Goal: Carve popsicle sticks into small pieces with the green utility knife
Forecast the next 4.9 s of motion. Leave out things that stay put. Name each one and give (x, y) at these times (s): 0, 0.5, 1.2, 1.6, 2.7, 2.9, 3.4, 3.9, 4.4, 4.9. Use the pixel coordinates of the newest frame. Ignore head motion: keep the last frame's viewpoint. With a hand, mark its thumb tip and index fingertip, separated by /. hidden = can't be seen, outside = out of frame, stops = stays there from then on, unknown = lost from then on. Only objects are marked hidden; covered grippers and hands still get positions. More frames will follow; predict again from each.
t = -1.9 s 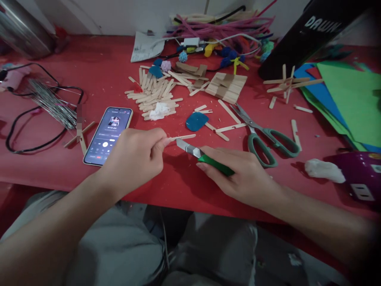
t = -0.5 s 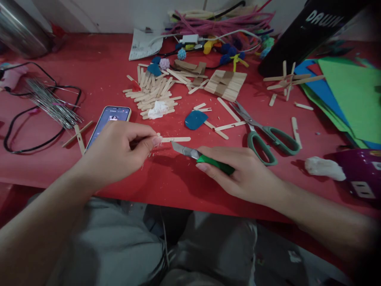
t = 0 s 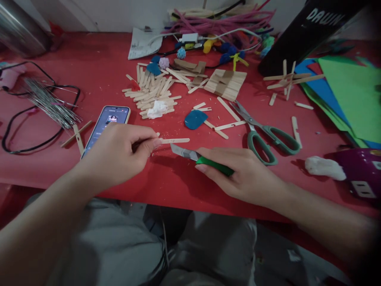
green utility knife: (204, 160) (204, 161) (206, 162) (207, 164) (207, 160) (207, 158) (213, 156) (214, 155) stops
notched popsicle stick: (171, 141) (170, 143) (175, 144) (177, 147) (179, 142) (181, 141) (184, 143) (187, 141) (189, 147) (191, 144)
left hand: (157, 141)/(154, 154) (155, 143)/(154, 155) (160, 145)/(155, 161) (158, 146)/(154, 162) (165, 142)/(153, 161) (166, 146)/(159, 165) (164, 143)/(153, 159) (166, 136)/(141, 156) (165, 141)/(138, 166) (164, 139)/(142, 161)
right hand: (200, 167)/(194, 160) (201, 167)/(194, 161) (204, 169)/(195, 162) (203, 170)/(194, 162) (204, 166)/(200, 155) (204, 161)/(203, 151) (213, 157)/(208, 152) (219, 155)/(204, 149) (217, 157)/(205, 152) (220, 154)/(204, 151)

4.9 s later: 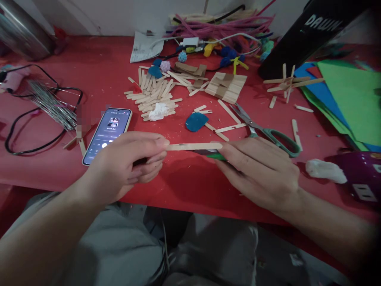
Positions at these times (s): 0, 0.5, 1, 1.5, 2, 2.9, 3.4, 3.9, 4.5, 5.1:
green utility knife: (217, 156) (218, 155) (218, 156) (217, 161) (214, 161) (213, 162) (212, 169) (260, 134) (224, 143) (224, 154)
notched popsicle stick: (192, 146) (192, 147) (194, 150) (199, 165) (197, 168) (212, 188) (228, 224) (187, 156) (177, 155) (193, 151)
left hand: (166, 141)/(144, 163) (170, 144)/(140, 164) (170, 148)/(154, 171) (179, 160)/(168, 178) (179, 165)/(157, 183) (188, 174)/(176, 192) (198, 191)/(189, 205) (171, 152)/(160, 171) (172, 152)/(159, 168) (208, 164)/(201, 172)
right hand: (221, 157)/(205, 153) (221, 154)/(207, 152) (218, 155)/(206, 151) (218, 160)/(202, 154) (219, 159)/(203, 157) (214, 156)/(198, 158) (212, 163)/(192, 164) (233, 137)/(227, 131) (210, 148)/(213, 147) (202, 177)/(213, 159)

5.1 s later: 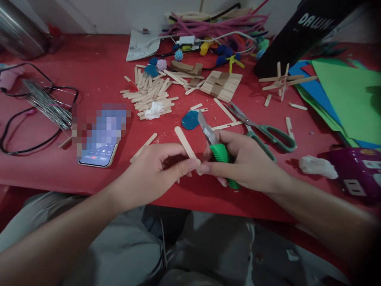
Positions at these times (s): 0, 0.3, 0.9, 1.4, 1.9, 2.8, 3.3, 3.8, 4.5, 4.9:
green utility knife: (218, 151) (228, 141) (225, 134) (221, 137) (209, 148) (200, 153) (199, 154) (197, 159) stops
notched popsicle stick: (188, 149) (188, 155) (171, 142) (159, 140) (161, 140) (157, 139) stops
left hand: (202, 161)/(196, 169) (192, 161)/(183, 177) (163, 147)/(157, 159) (151, 143)/(146, 155) (156, 141)/(151, 150) (151, 138)/(143, 153) (151, 140)/(147, 151) (151, 141)/(145, 154) stops
right hand: (196, 174)/(208, 157) (201, 153)/(211, 144) (210, 135)/(209, 136) (214, 145)/(210, 146) (204, 159)/(192, 137) (201, 160)/(185, 140) (201, 162)/(184, 141) stops

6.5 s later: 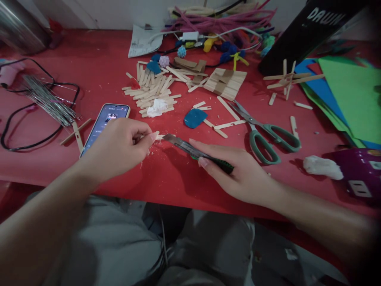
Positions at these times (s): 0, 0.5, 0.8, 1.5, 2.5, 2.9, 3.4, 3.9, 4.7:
left hand: (153, 137)/(145, 151) (153, 136)/(145, 151) (153, 136)/(145, 151) (151, 136)/(144, 151) (154, 137)/(146, 150) (159, 118)/(140, 143) (154, 125)/(135, 142) (157, 125)/(136, 144) (158, 130)/(141, 149)
right hand: (203, 161)/(186, 141) (203, 161)/(185, 139) (201, 162)/(183, 142) (202, 162)/(185, 141) (201, 162)/(185, 141) (202, 162)/(186, 141) (202, 159)/(197, 157) (202, 160)/(187, 140) (203, 159)/(188, 139)

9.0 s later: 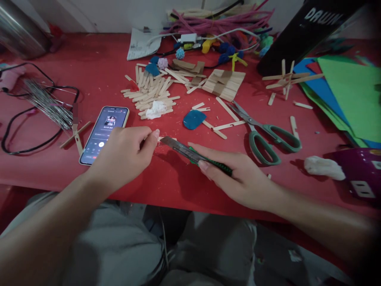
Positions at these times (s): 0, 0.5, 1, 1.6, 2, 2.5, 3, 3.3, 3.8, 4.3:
left hand: (157, 134)/(141, 153) (157, 135)/(140, 152) (157, 135)/(140, 152) (158, 135)/(139, 152) (157, 135)/(140, 152) (158, 135)/(141, 153) (156, 135)/(138, 152) (152, 135)/(133, 150) stops

